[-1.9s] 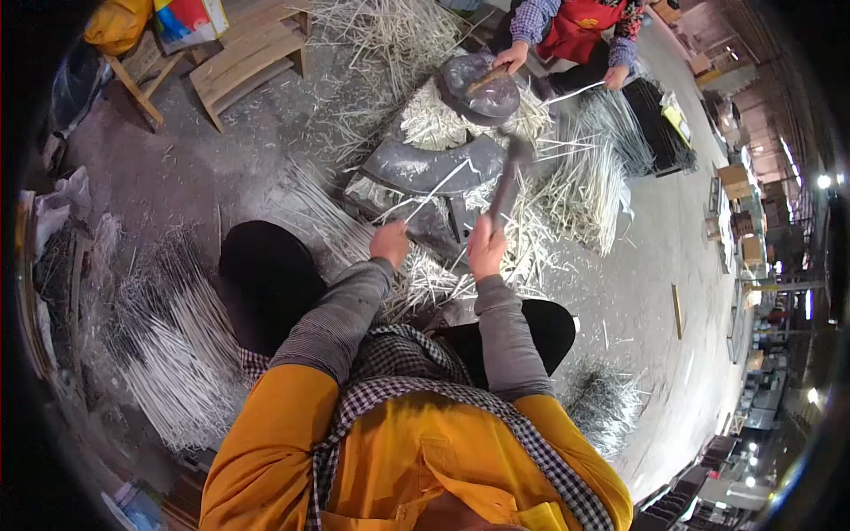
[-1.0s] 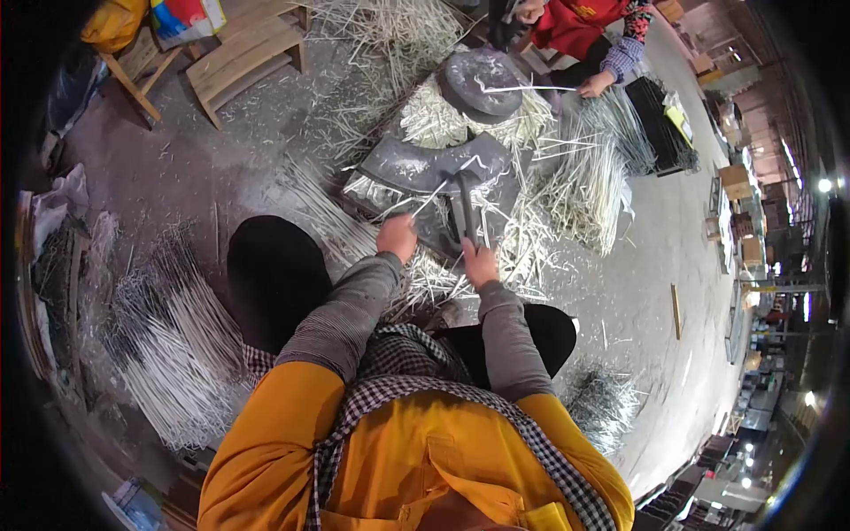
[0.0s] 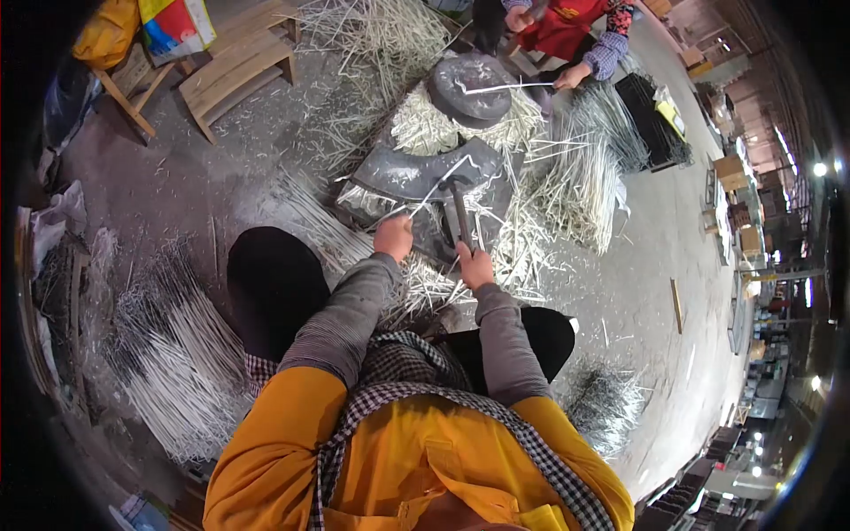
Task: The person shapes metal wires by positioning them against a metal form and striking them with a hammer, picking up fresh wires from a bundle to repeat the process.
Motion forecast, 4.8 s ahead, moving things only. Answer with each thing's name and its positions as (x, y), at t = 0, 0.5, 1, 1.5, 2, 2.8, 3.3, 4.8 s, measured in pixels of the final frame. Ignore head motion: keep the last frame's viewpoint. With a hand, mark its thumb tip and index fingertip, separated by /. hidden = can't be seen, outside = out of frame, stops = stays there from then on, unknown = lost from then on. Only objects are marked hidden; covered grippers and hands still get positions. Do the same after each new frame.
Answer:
claw hammer: (461, 219) (489, 186) (486, 199) (454, 222) (457, 219) (487, 207) (456, 207) (477, 215)
white-coated bent wire: (433, 190) (432, 189) (435, 186) (437, 184) (442, 180) (448, 181) (440, 187) (439, 191)
left hand: (409, 227)/(407, 227) (407, 222)/(403, 223) (410, 218)/(409, 219) (413, 215)/(410, 216) (413, 210)/(410, 209) (420, 203)/(415, 203) (405, 213)/(403, 214) (401, 220)/(401, 222)
right hand: (458, 246)/(468, 258) (474, 226)/(465, 240) (466, 235)/(469, 250) (460, 243)/(470, 253) (456, 244)/(462, 259) (476, 239)/(472, 256) (462, 238)/(464, 250) (469, 237)/(476, 250)

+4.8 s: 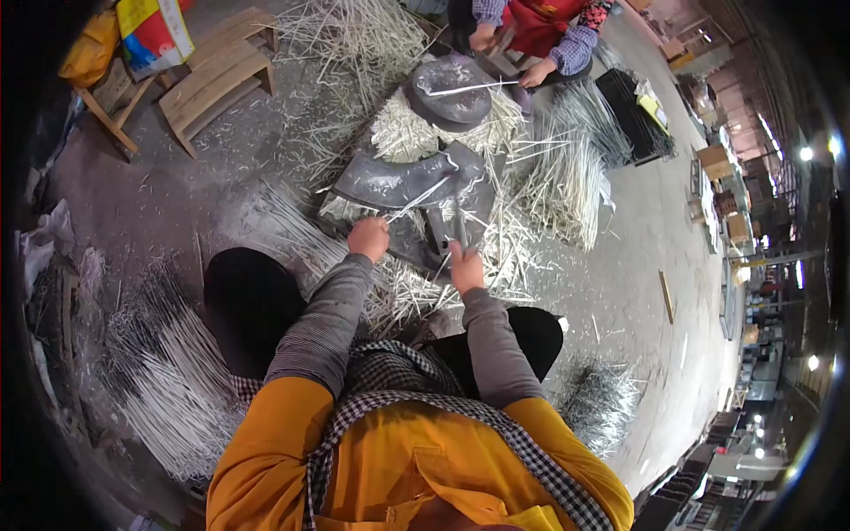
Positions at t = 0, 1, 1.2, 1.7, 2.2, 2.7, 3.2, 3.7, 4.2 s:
claw hammer: (460, 220) (475, 196) (484, 202) (465, 212) (481, 198) (495, 181) (482, 198) (461, 215) (458, 213)
white-coated bent wire: (421, 198) (420, 198) (420, 198) (418, 202) (420, 201) (419, 202) (420, 203) (417, 202) (412, 172)
left hand: (384, 229)/(384, 231) (379, 228)/(380, 228) (378, 227)/(379, 227) (378, 224)/(378, 225) (377, 228)/(375, 229) (375, 231)/(375, 233) (376, 230)/(375, 231) (376, 227)/(377, 229) (384, 211)/(381, 211)
right hand: (452, 243)/(461, 255) (463, 233)/(465, 246) (467, 230)/(466, 240) (466, 234)/(464, 248) (469, 228)/(467, 242) (478, 217)/(468, 230) (467, 225)/(468, 241) (457, 239)/(460, 254) (453, 243)/(465, 244)

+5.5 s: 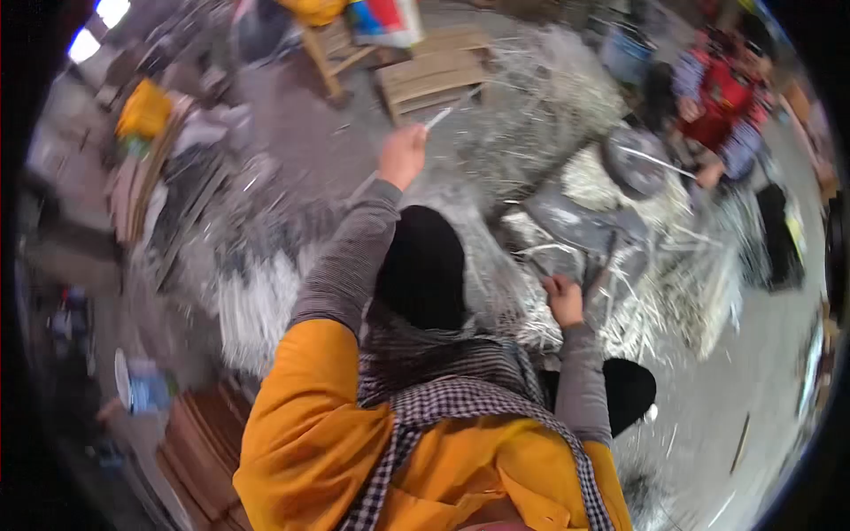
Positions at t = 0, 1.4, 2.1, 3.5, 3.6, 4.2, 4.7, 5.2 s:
claw hammer: (603, 265) (603, 265) (603, 265) (603, 265) (603, 265) (607, 265) (586, 290) (624, 265)
white-coated bent wire: hidden hidden hidden (545, 267) (557, 257) (603, 217) (567, 227) (564, 243)
left hand: (423, 135)/(420, 131) (553, 186)/(554, 178) (523, 194)/(523, 189) (521, 254)/(531, 239) (521, 251)/(530, 236) (555, 247)/(552, 252) (533, 255)/(530, 264) (528, 268)/(523, 275)
right hand: (547, 280)/(548, 283) (503, 323)/(507, 311) (521, 295)/(526, 288) (571, 277)/(571, 276) (586, 276)/(587, 276) (585, 300)/(603, 293) (577, 327)/(587, 323) (603, 293)/(598, 302)

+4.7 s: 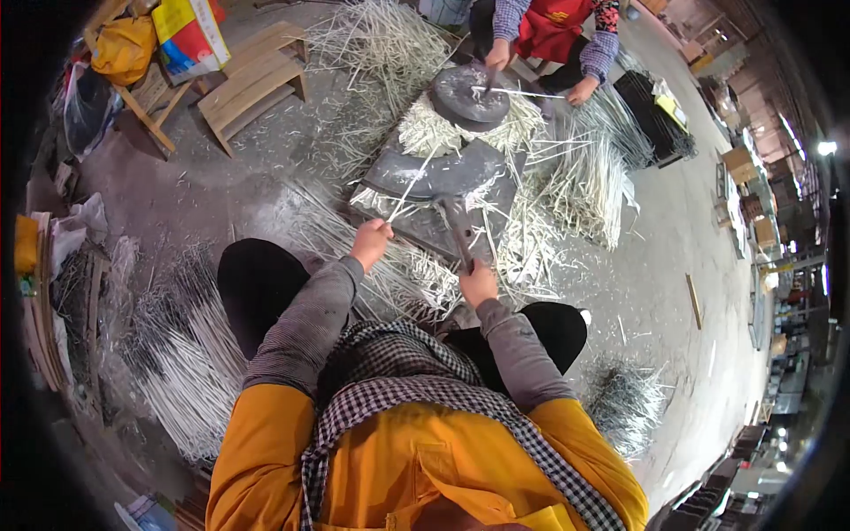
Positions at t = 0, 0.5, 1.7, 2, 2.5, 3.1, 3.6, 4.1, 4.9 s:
claw hammer: (458, 236) (485, 198) (488, 186) (478, 205) (493, 184) (473, 201) (474, 183) (491, 159) (500, 161)
white-coated bent wire: (412, 185) (417, 201) (417, 202) (418, 200) (420, 200) (420, 202) (420, 202) (423, 201) (427, 199)
left hand: (388, 227)/(389, 236) (390, 240)/(389, 249) (388, 242)/(388, 246) (388, 238)/(387, 243) (390, 246)/(390, 249) (389, 247)/(390, 248) (390, 246)/(390, 249) (392, 248)/(392, 250) (397, 244)/(395, 250)
right hand: (465, 274)/(473, 267) (473, 234)/(472, 244) (480, 219)/(481, 235) (475, 225)/(483, 235) (483, 218)/(478, 235) (474, 217)/(482, 229) (473, 214)/(472, 229) (478, 201)/(473, 217) (484, 194)/(474, 215)

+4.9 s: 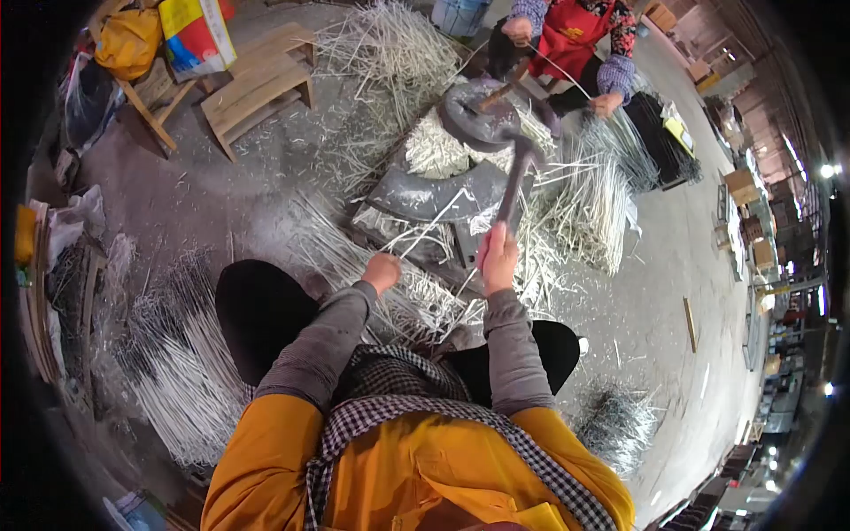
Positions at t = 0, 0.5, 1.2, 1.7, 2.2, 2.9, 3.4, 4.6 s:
claw hammer: (511, 192) (509, 208) (496, 210) (518, 204) (513, 206) (483, 208) (506, 201) (481, 219)
white-coated bent wire: (432, 223) (432, 223) (435, 221) (438, 220) (439, 217) (440, 216) (442, 215) (444, 209)
left hand: (400, 267)/(397, 273) (402, 265)/(398, 270) (404, 266)/(398, 269) (405, 264)/(402, 269) (406, 256)/(401, 262) (411, 252)/(408, 258) (414, 257)/(406, 261) (417, 245)/(413, 249)
right hand: (493, 227)/(481, 247) (486, 238)/(477, 252) (484, 241)/(474, 262) (497, 238)/(481, 250) (492, 236)/(479, 246) (480, 240)/(470, 263) (492, 237)/(477, 254) (471, 255)/(468, 274)

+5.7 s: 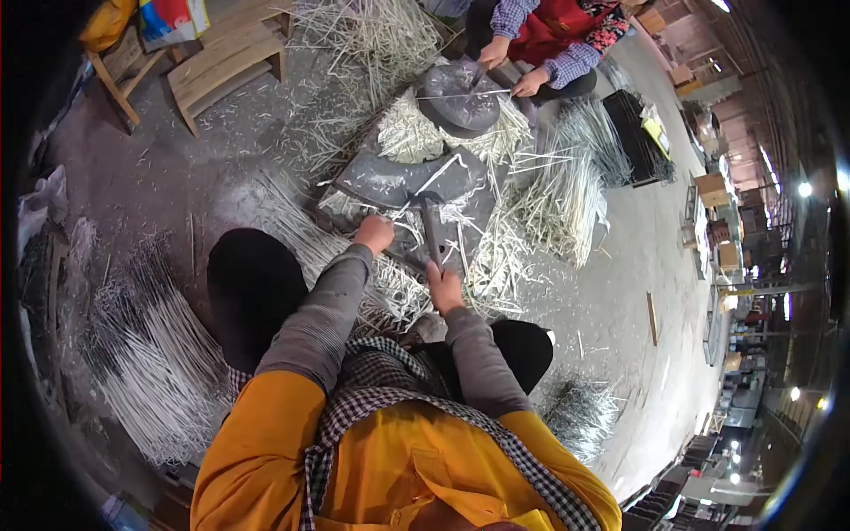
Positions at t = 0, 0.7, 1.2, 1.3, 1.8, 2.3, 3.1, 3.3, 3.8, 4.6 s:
claw hammer: (430, 235) (483, 219) (448, 238) (444, 230) (458, 212) (489, 211) (497, 203) (459, 226) (468, 218) (472, 216)
white-coated bent wire: (424, 187) (429, 200) (430, 198) (430, 198) (426, 203) stops
right hand: (436, 262)/(435, 279) (466, 250)/(453, 267) (443, 260)/(443, 274) (443, 257)/(444, 272) (446, 253)/(441, 267) (476, 245)/(455, 260) (486, 237)/(467, 254) (466, 248)/(462, 261) (463, 246)/(462, 263) (464, 237)/(466, 253)

